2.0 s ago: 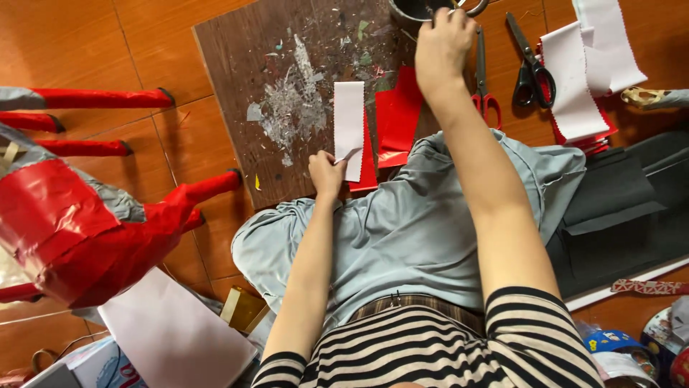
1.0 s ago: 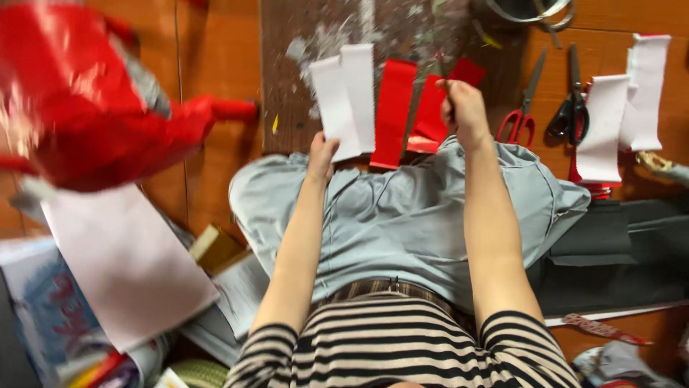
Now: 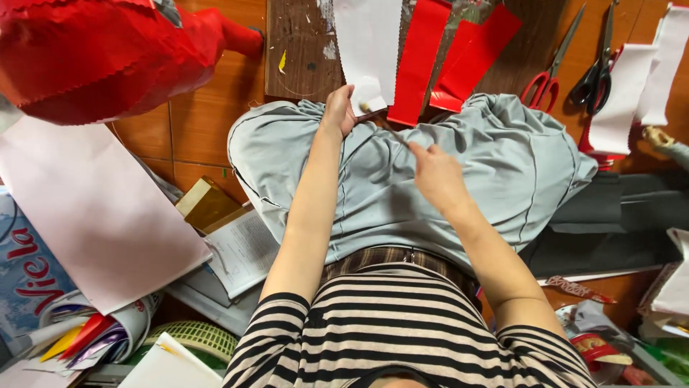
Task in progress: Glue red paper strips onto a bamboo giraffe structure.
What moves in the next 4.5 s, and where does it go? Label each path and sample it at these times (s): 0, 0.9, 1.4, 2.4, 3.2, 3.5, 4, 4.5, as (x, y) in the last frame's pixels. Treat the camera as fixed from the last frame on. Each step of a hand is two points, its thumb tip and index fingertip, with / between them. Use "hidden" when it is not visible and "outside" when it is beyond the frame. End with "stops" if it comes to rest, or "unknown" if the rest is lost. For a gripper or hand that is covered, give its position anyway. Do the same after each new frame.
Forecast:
red paper strip with white back: (361, 52) (349, 53) (354, 48) (355, 70) (261, 103) (205, 85) outside outside
wooden glue brush: (390, 129) (349, 18) (400, 98) outside stops
left hand: (352, 85)/(363, 82) (347, 85)/(359, 83) (344, 79)/(357, 76) (335, 104)/(355, 99) (216, 108)/(218, 92) (144, 90)/(124, 61) outside outside
right hand: (422, 160)/(412, 143) (381, 63)/(367, 41) (425, 131)/(418, 119) (389, 113)/(367, 106) (315, 98)/(302, 78) (258, 105)/(226, 53) outside outside

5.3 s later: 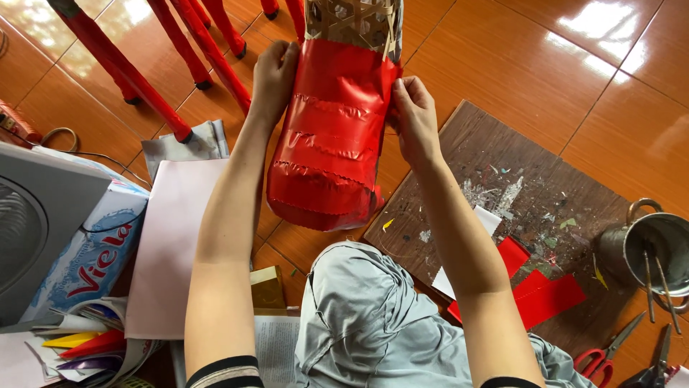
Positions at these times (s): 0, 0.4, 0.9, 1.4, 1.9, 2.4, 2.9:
red paper strip with white back: (342, 73) (342, 75) (349, 78) (368, 69) stops
red paper strip with white back: (467, 248) (467, 248) (467, 248) (467, 248) (469, 230) (472, 228) (455, 219)
left hand: (293, 42)/(293, 56) (301, 58)/(308, 57) (288, 69)/(310, 54) (225, 83)/(260, 78) (393, 242)/(400, 247) (445, 249)/(447, 245) (436, 227)/(438, 220)
right hand: (400, 80)/(394, 89) (398, 89)/(394, 76) (405, 109)/(390, 89) (405, 156)/(404, 130) (452, 282)/(459, 265) (464, 279)/(464, 269) (570, 316)/(584, 320)

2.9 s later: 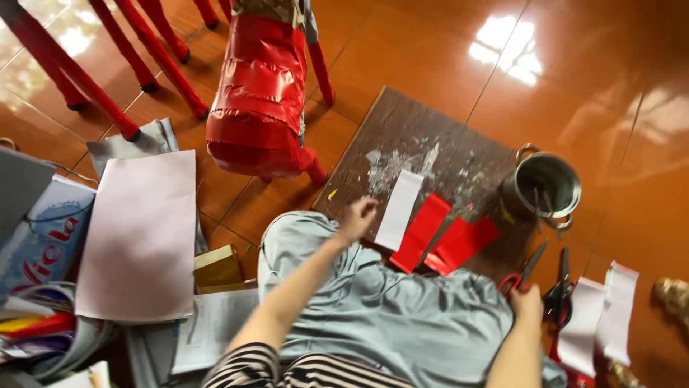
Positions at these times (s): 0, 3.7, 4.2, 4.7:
right hand: (510, 285)/(523, 287) (521, 290)/(540, 297) (513, 288)/(531, 294) (517, 283)/(531, 288)

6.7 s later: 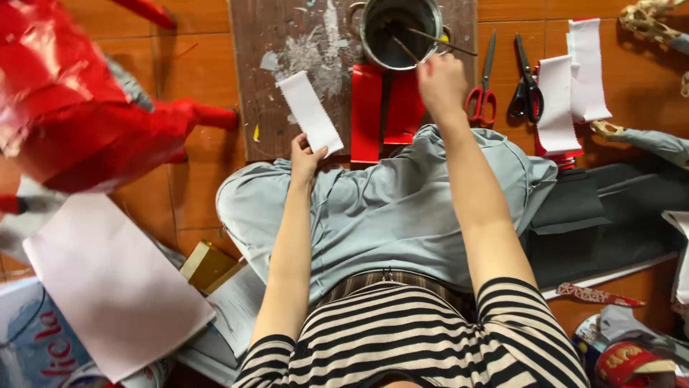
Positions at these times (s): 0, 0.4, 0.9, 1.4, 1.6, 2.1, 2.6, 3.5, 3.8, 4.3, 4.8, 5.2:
red paper strip with white back: (310, 113) (324, 115) (335, 113) (333, 114) (332, 116) (329, 115) (325, 115) (320, 119) (293, 140) (74, 59) outside outside
wooden glue brush: (409, 53) (383, 69) (367, 72) (315, 99) (324, 115) (340, 170) (327, 96) (380, 44) stops
bamboo giraffe frame partly covered in red paper: (65, 108) (65, 108) (65, 108) (65, 108) (65, 108) (65, 108) (65, 108) (65, 108) (65, 108) (65, 108) outside outside
left hand: (327, 148)/(309, 131) (318, 146)/(319, 134) (328, 147)/(331, 137) (328, 149)/(330, 141) (330, 150)/(335, 143) (316, 136)/(327, 134) (314, 142)/(326, 140) (303, 141)/(320, 134) (280, 166)/(261, 145) outside outside outside
right hand: (428, 61)/(430, 63) (399, 102)/(405, 95) (390, 103)/(378, 111) (354, 128)/(341, 110) (363, 145)/(351, 127) (378, 200)/(367, 184) (355, 131)/(343, 112) (318, 152)/(316, 143) (262, 157)/(254, 154) outside outside outside

